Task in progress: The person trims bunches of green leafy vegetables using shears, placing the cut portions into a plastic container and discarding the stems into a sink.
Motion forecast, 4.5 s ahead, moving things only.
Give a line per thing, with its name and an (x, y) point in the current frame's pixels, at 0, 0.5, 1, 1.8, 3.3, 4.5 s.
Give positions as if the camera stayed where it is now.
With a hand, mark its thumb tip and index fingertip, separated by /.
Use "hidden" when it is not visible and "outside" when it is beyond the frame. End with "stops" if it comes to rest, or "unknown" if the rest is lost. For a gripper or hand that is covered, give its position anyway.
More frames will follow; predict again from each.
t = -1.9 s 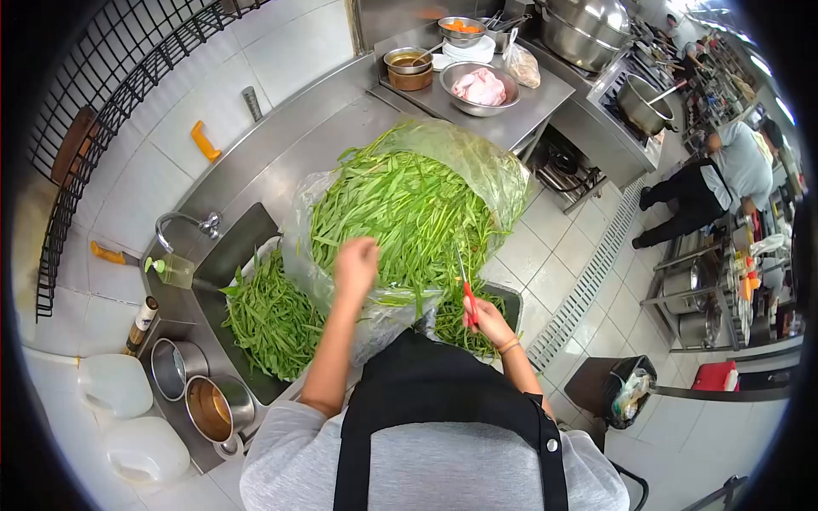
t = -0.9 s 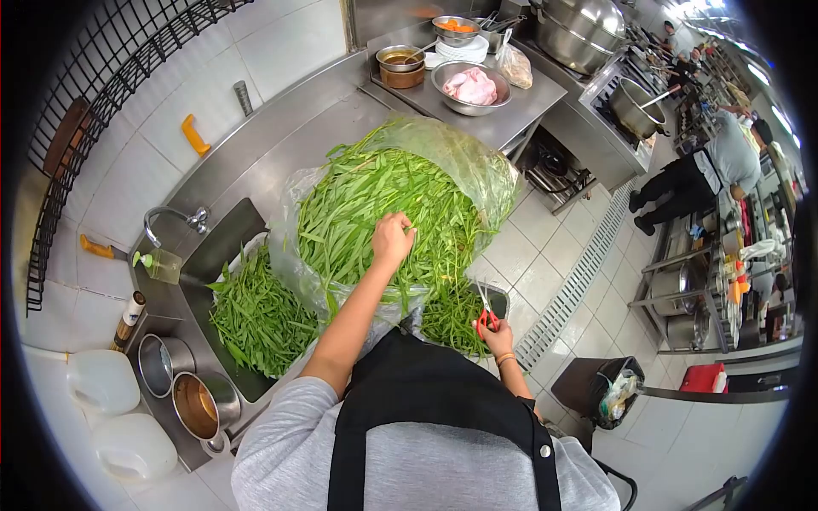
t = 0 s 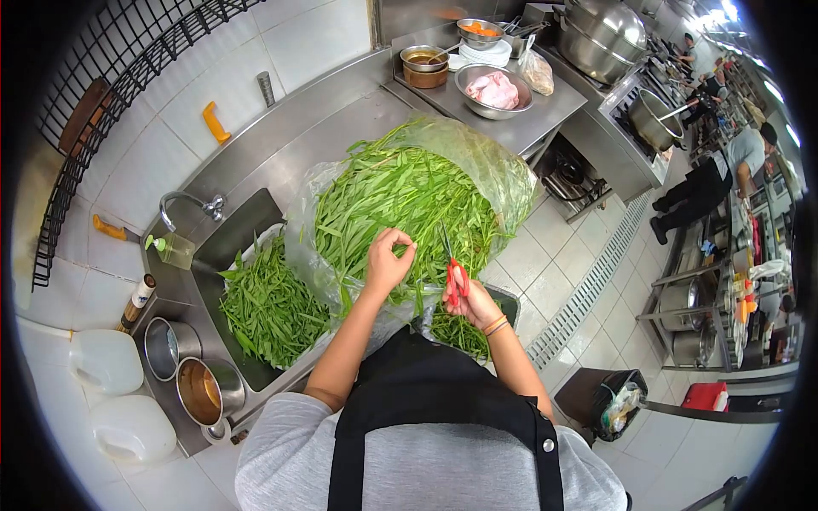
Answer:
red-handled scissors: (454, 270) (451, 273) (441, 276) (435, 197) (488, 299) (488, 324)
handful of leafy green stalks: (413, 248) (404, 243) (408, 256) (242, 266) hidden hidden
left hand: (412, 244)/(407, 244) (397, 241)/(395, 236) (415, 263)/(405, 247) (253, 273)/(243, 263) (443, 236)/(435, 233) (437, 242)/(420, 231)
right hand: (458, 268)/(449, 292) (452, 276)/(450, 296) (439, 273)/(442, 298) (430, 216)/(448, 216) (486, 312)/(496, 309) (481, 336)/(492, 339)

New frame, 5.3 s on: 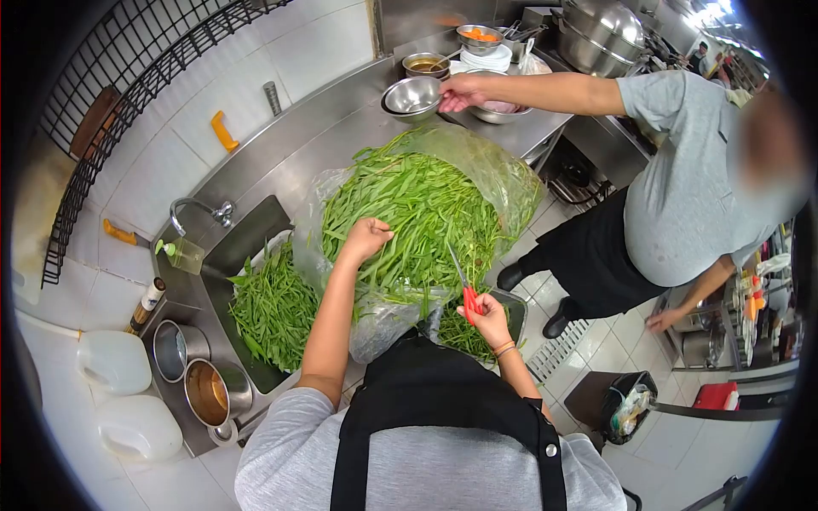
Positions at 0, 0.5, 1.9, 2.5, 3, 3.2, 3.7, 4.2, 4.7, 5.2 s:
red-handled scissors: (468, 294) (435, 277) (430, 284) (450, 268) (459, 250) (471, 240) (470, 248) (495, 307) (502, 324) (490, 321)
handful of leafy green stalks: (392, 234) (385, 244) (395, 259) (261, 250) hidden hidden hidden hidden hidden hidden
leafy green stalk: hidden hidden hidden hidden hidden hidden hidden hidden (454, 256) (475, 266)
left hand: (393, 230)/(385, 232) (382, 246)/(379, 248) (402, 260)/(393, 259) (269, 249)/(265, 248) (420, 236)/(408, 228) (449, 264)/(439, 261) (454, 234)/(445, 235) (438, 225)/(436, 228) (448, 254)/(439, 251) (463, 271)/(462, 268)
right hand: (461, 308)/(477, 309) (434, 280)/(438, 300) (428, 291)/(434, 303) (450, 268)/(448, 290) (454, 250)/(447, 269) (456, 248)/(463, 255) (458, 266)/(471, 262) (488, 316)/(499, 312) (496, 336)/(507, 332) (495, 328)/(487, 344)

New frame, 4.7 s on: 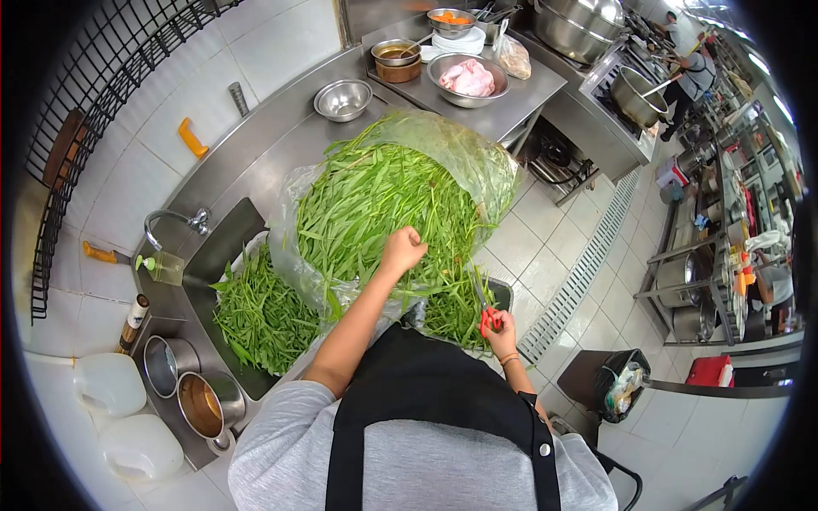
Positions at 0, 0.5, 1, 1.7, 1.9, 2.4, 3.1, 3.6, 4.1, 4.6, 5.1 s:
red-handled scissors: (487, 313) (473, 313) (492, 341) (446, 284) (439, 264) (438, 277) (431, 269) (420, 259) (420, 243) (429, 241) (414, 224)
leafy green stalk: (432, 248) (454, 258) (479, 314) (245, 263) hidden hidden hidden hidden hidden hidden hidden
handful of leafy green stalks: hidden hidden hidden hidden hidden (413, 252) (375, 219) (387, 227) (381, 229) (386, 197) (366, 204)
left hand: (426, 246)/(416, 244) (442, 264)/(440, 261) (475, 324)/(471, 314) (285, 272)/(262, 255) (382, 238)/(378, 238) (412, 256)/(402, 254) (378, 219)/(368, 216) (391, 232)/(381, 227) (391, 229)/(381, 231) (400, 210)/(388, 199) (374, 205)/(366, 199)
right hand: (481, 326)/(492, 321) (479, 321)/(471, 337) (486, 341)/(488, 357) (442, 290)/(451, 305) (432, 261)/(444, 282) (442, 276)/(438, 300) (430, 270)/(430, 290) (420, 258)/(425, 283) (417, 243)/(422, 263) (429, 241)/(430, 264) (412, 221)/(418, 246)

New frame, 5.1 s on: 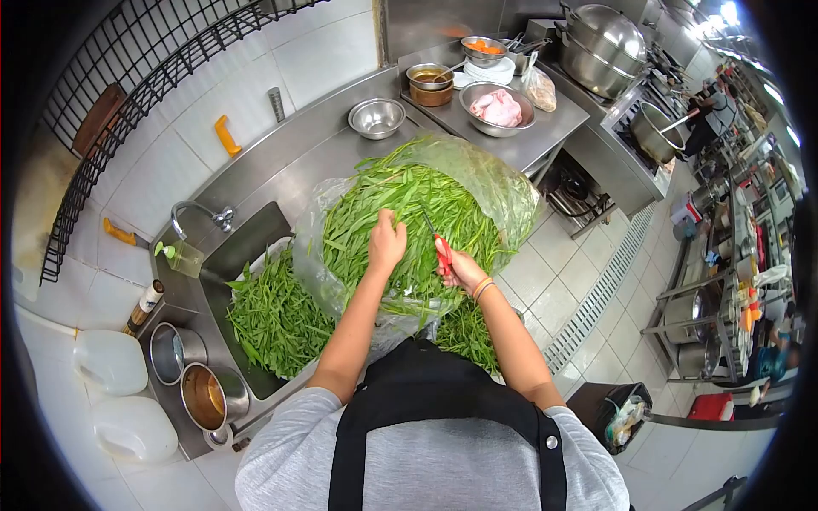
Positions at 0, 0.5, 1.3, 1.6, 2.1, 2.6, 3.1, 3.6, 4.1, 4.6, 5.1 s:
red-handled scissors: (440, 244) (448, 254) (416, 208) (444, 265) (435, 256) (431, 257) (440, 269) (471, 231) (482, 242) (492, 295) (519, 298)
handful of leafy green stalks: (395, 221) (424, 231) (245, 291) hidden hidden hidden hidden hidden hidden hidden hidden
long leafy green stalk: hidden hidden hidden hidden hidden hidden hidden hidden hidden (495, 253) (512, 253)
left hand: (402, 223)/(395, 216) (426, 232)/(416, 224) (247, 301)/(233, 304) (342, 243)/(341, 238) (409, 216)/(404, 212) (403, 218)/(396, 216) (314, 236)/(309, 237) (433, 215)/(426, 204) (472, 283)/(466, 275) (455, 250)/(450, 241) (431, 252)/(427, 250)
right hand: (438, 241)/(441, 265) (446, 251)/(448, 272) (414, 214)/(430, 227) (438, 264)/(447, 284) (434, 252)/(436, 277) (435, 251)/(429, 279) (435, 275)/(440, 291) (470, 249)/(482, 252) (473, 255)/(482, 255) (486, 308)/(497, 307) (504, 307)/(521, 305)

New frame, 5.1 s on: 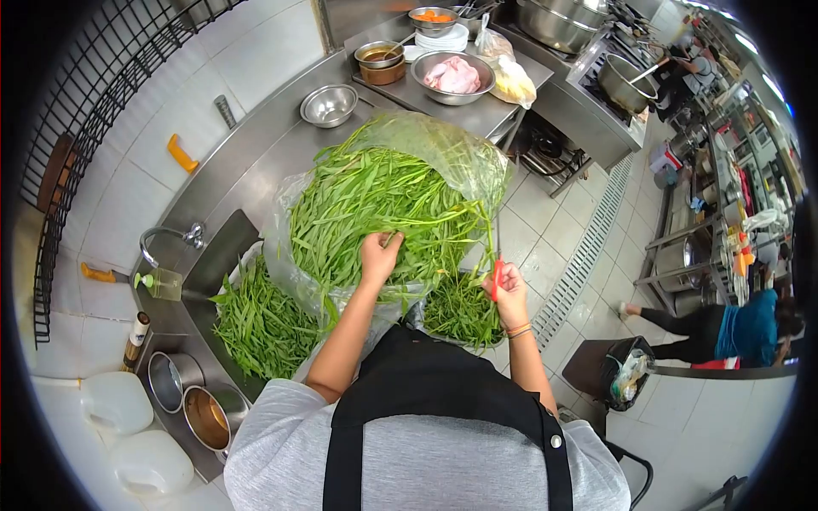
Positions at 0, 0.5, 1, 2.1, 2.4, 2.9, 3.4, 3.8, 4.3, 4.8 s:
red-handled scissors: (497, 271) (528, 279) (510, 315) (506, 311) (498, 296) (474, 275) (495, 293) (546, 328) (514, 329) (495, 324)
long leafy green stalk: (483, 225) (513, 236) (508, 276) hidden hidden hidden hidden hidden hidden hidden
long leafy green stalk: hidden hidden hidden hidden hidden hidden (470, 263) (507, 267) (488, 284) (489, 297)
left hand: (399, 235)/(395, 234) (434, 228)/(436, 225) (483, 232)/(460, 236) (423, 223)/(418, 218) (432, 235)/(424, 237) (426, 233)/(423, 237) (407, 205)/(404, 192) (467, 255)/(464, 246) (479, 276)/(479, 273) (479, 296)/(480, 294)
right hand: (483, 282)/(500, 278) (511, 290)/(527, 284) (504, 326)/(519, 323) (495, 322)/(508, 324) (487, 306)/(496, 309) (468, 285)/(477, 287) (482, 301)/(494, 305) (531, 331)/(546, 336) (510, 334)/(514, 342) (503, 318)/(494, 341)

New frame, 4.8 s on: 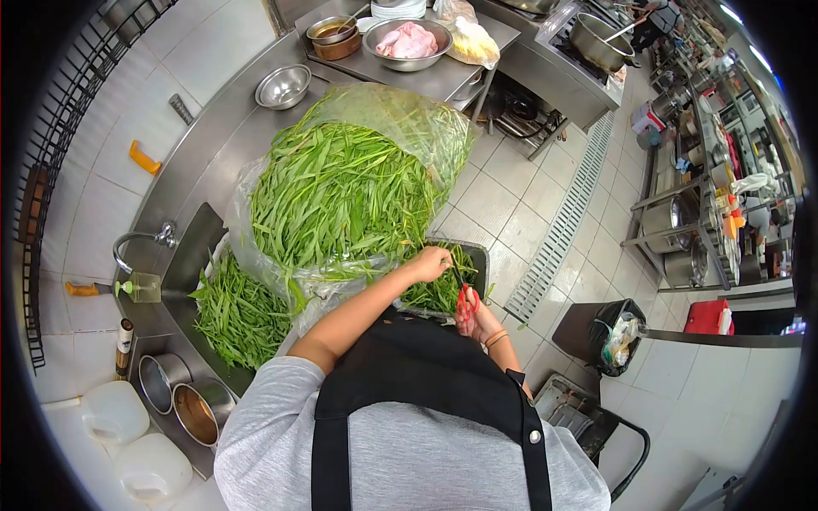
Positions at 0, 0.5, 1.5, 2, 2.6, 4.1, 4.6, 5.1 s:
red-handled scissors: (465, 294) (464, 308) (471, 297) (474, 292) (386, 233) (360, 250) (371, 245) (358, 251)
long leafy green stalk: (458, 266) (404, 276) (375, 333) (347, 266) hidden hidden hidden hidden
left hand: (447, 265)/(448, 263) (410, 283)/(409, 283) (378, 333)/(374, 336) (341, 271)/(345, 269) (294, 204)/(290, 198) (315, 218)/(311, 226) (321, 213)/(311, 206) (316, 217)/(306, 219)
right hand: (473, 287)/(466, 312) (458, 305)/(468, 321) (446, 289)/(453, 291) (470, 291)/(490, 300) (386, 239)/(394, 260) (360, 255)/(367, 277) (365, 246)/(376, 269) (360, 258)/(366, 279)

